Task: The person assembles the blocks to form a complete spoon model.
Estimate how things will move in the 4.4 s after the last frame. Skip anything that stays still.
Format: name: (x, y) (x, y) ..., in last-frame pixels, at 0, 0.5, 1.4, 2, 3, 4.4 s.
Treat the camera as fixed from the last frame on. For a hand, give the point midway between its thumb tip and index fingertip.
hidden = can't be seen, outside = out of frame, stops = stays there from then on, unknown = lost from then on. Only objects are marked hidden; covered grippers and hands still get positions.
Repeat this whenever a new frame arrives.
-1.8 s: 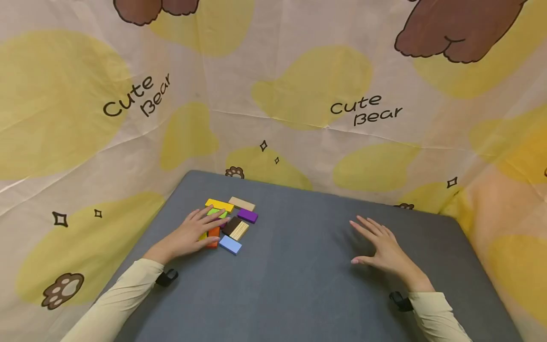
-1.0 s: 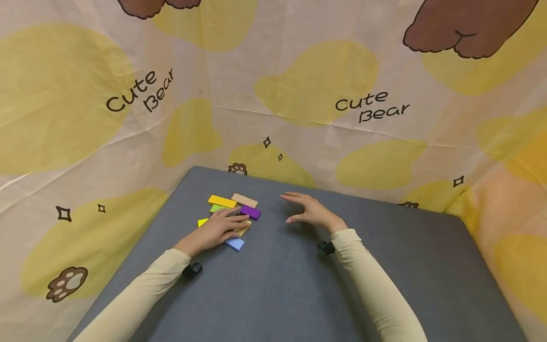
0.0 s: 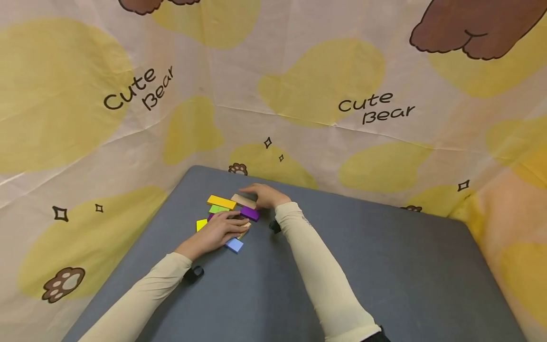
long plain wooden block: (244, 200) (241, 201) (248, 200) (264, 203) (319, 246) (337, 251)
right hand: (244, 199) (231, 196) (245, 201) (259, 202) (313, 245) (331, 250)

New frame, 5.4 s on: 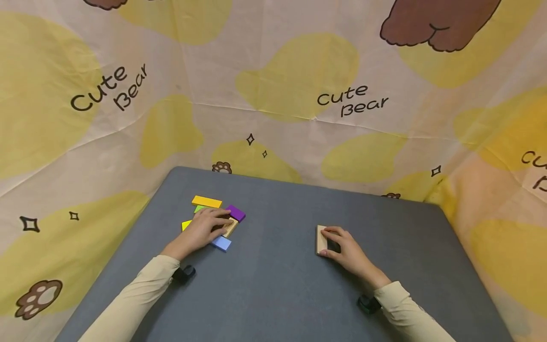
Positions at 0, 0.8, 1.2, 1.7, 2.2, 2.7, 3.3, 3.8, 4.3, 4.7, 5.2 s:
short striped wooden block: (231, 227) (231, 227) (231, 227) (229, 226) (235, 222) (252, 215) (280, 210) (309, 212) (320, 216) (321, 219) (322, 220)
left hand: (227, 227) (227, 226) (228, 228) (228, 229) (234, 224) (251, 215) (278, 210) (304, 213) (314, 217) stops

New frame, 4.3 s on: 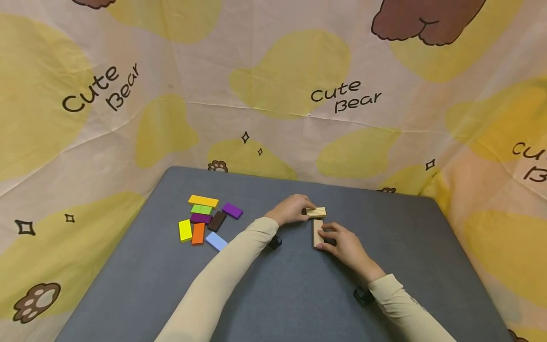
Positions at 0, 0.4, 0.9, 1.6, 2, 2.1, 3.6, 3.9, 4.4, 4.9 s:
light blue block: (216, 241) (216, 241) (216, 241) (216, 241) (216, 241) hidden (215, 241) (220, 240) (274, 257) (315, 265)
left hand: (311, 213) (312, 216) (312, 217) (311, 216) (292, 212) (286, 211) (211, 244) (217, 245) (271, 260) (312, 266)

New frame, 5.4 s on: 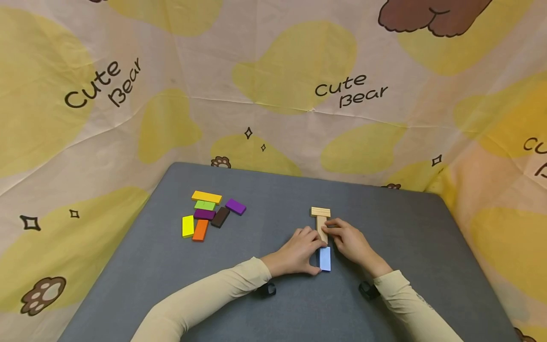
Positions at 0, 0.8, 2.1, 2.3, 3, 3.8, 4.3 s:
bright purple block: (236, 206) (236, 206) (236, 206) (236, 206) (236, 206) (237, 207) (284, 244)
left hand: (321, 259) (320, 257) (320, 257) (320, 257) (250, 207) (236, 207) (283, 244)

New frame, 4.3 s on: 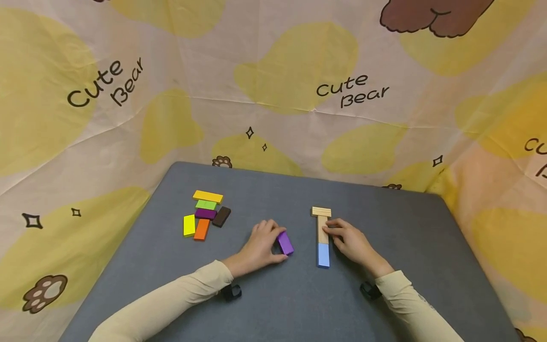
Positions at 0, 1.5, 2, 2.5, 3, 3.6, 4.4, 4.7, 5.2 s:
bright purple block: (285, 243) (326, 280) stops
left hand: (283, 244) (324, 288) (323, 288) (322, 287) (304, 254) (205, 181) (191, 192) stops

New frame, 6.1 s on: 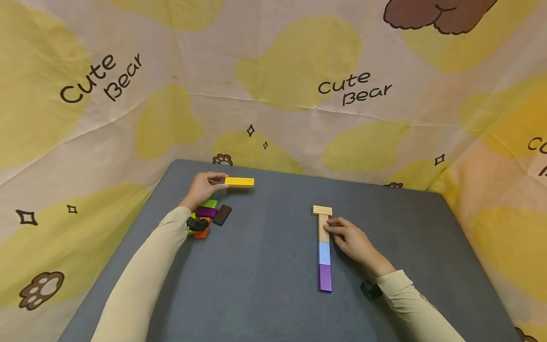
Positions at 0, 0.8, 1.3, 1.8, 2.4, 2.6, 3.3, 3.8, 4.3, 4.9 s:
long golden yellow block: (239, 181) (295, 192) (318, 198) (322, 200) stops
left hand: (225, 181) (281, 191) (304, 196) (309, 199) (309, 200) (309, 201) (309, 201) (308, 200) (304, 201) (257, 205)

